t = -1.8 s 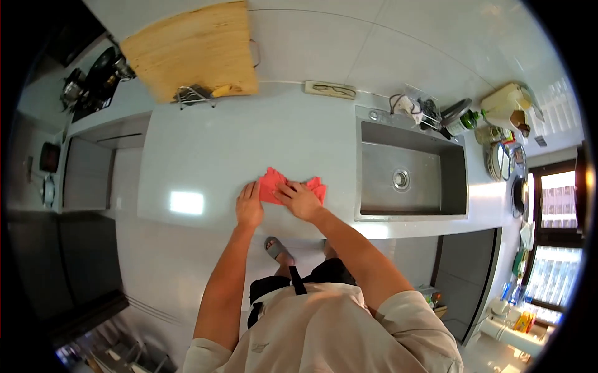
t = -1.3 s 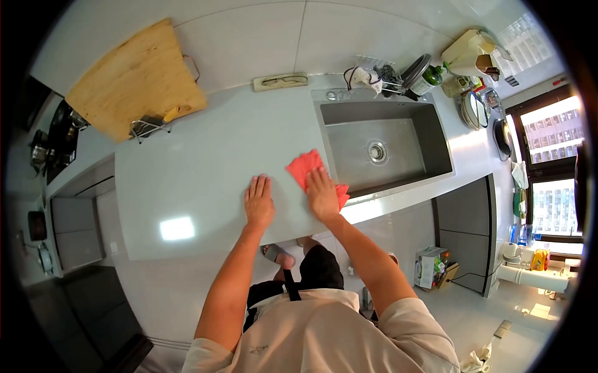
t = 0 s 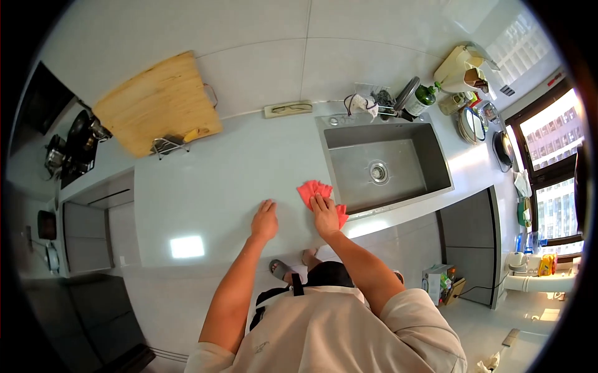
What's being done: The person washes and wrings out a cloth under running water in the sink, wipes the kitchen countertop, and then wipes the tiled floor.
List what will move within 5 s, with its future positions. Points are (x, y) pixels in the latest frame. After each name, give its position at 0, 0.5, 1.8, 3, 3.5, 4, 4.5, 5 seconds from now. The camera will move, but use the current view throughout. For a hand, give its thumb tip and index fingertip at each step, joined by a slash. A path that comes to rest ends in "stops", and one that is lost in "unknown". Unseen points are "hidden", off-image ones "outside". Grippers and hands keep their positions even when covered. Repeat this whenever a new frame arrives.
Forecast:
red cleaning cloth: (322, 203) (268, 220) (239, 214) (159, 311) (138, 321) (117, 325) (111, 329) (129, 325)
left hand: (274, 216)/(274, 202) (249, 213)/(251, 206) (224, 226)/(216, 223) (157, 324)/(153, 321) (140, 334)/(135, 331) (122, 338)/(117, 336) (116, 339)/(114, 337) (135, 335)/(131, 332)
right hand: (316, 208)/(313, 196) (270, 211)/(262, 211) (255, 190)/(256, 177) (160, 295)/(152, 292) (135, 310)/(129, 304) (111, 314)/(108, 309) (106, 320)/(105, 317) (124, 316)/(123, 315)

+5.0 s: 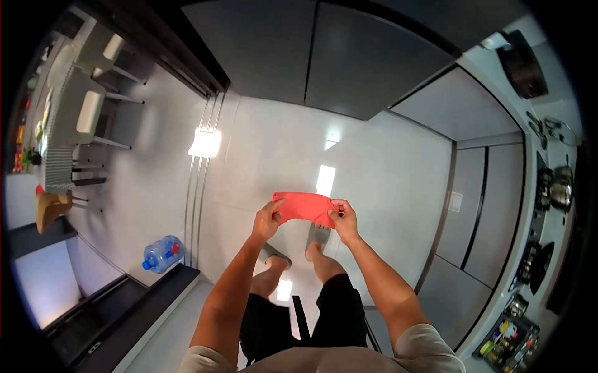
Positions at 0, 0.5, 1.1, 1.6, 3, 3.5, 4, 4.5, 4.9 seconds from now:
red cleaning cloth: (305, 207) (281, 161) (277, 153) (277, 149) (265, 142) (272, 152) (264, 153) (263, 141) (266, 122)
left hand: (276, 213)/(283, 200) (264, 168)/(267, 160) (252, 158)/(250, 150) (249, 160)/(242, 152) (248, 152)/(239, 145) (244, 159)/(238, 151) (243, 160)/(236, 152) (243, 160)/(236, 152) (242, 153)/(235, 146)
right hand: (330, 211)/(331, 204) (300, 158)/(301, 154) (294, 158)/(291, 151) (270, 153)/(267, 144) (256, 140)/(256, 130) (265, 150)/(265, 141) (261, 153)/(261, 145) (256, 145)/(255, 135) (259, 119)/(263, 110)

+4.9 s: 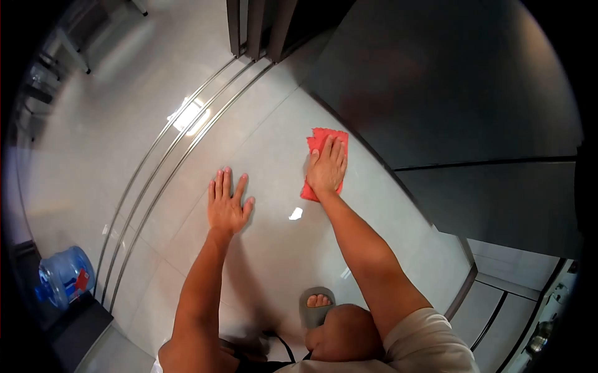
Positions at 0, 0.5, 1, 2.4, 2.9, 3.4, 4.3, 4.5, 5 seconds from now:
red cleaning cloth: (325, 163) (286, 185) (295, 138) (268, 150) (283, 131) (275, 142) (269, 109) (233, 141) (245, 131)
left hand: (251, 198)/(243, 175) (248, 199)/(242, 175) (237, 196)/(224, 170) (230, 191)/(212, 168) (230, 186)/(213, 166) (227, 189)/(212, 168) (215, 193)/(193, 173) (214, 193)/(192, 173) (189, 216)/(169, 199)
right hand: (316, 150)/(330, 137) (268, 185)/(269, 162) (279, 131)/(286, 112) (250, 148)/(247, 137) (266, 125)/(269, 111) (259, 140)/(259, 122) (249, 104)/(257, 85) (213, 140)/(217, 116) (226, 126)/(234, 106)

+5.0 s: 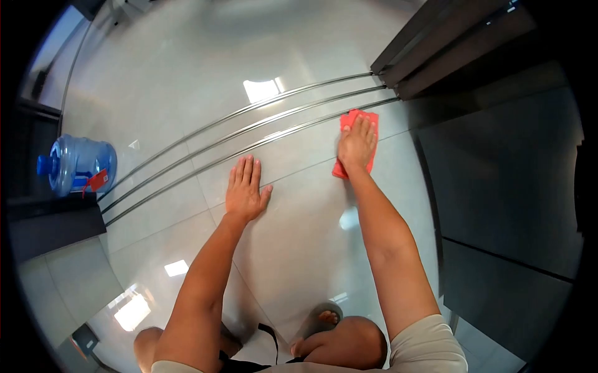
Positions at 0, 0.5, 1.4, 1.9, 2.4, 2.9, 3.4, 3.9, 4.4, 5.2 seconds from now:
red cleaning cloth: (357, 143) (328, 154) (321, 190) (339, 182) (357, 178) (304, 182) (309, 171) (242, 209) (233, 220) (243, 223)
right hand: (344, 128)/(358, 115) (313, 144)/(322, 125) (305, 187)/(309, 166) (327, 172)/(332, 155) (345, 165)/(357, 149) (285, 186)/(289, 159) (293, 163)/(304, 141) (223, 207)/(229, 182) (217, 214)/(221, 194) (230, 213)/(228, 206)

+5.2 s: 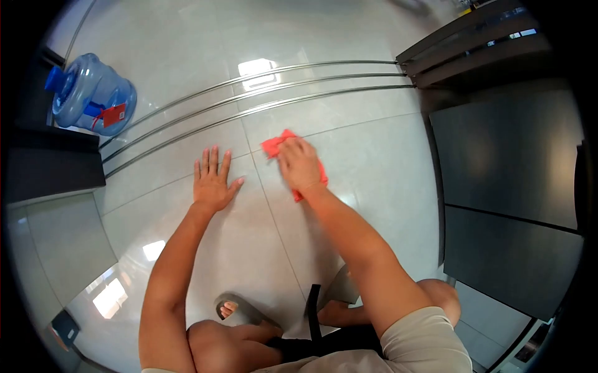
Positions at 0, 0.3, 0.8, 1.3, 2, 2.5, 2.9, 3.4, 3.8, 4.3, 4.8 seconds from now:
red cleaning cloth: (296, 164) (316, 159) (346, 151) (360, 144) (355, 148) (342, 149) (303, 163) (326, 156) (344, 148) (333, 156) (294, 162)
left hand: (240, 180)/(227, 152) (252, 168)/(233, 145) (258, 165)/(235, 148) stops
right hand: (282, 154)/(283, 146) (304, 151)/(303, 141) (336, 141)/(337, 132) (352, 132)/(354, 125) (352, 133)/(357, 125) (335, 139)/(337, 130) (287, 155)/(290, 143) (311, 148)/(317, 139) (335, 137)/(339, 128) (318, 149)/(320, 139) (276, 158)/(282, 138)

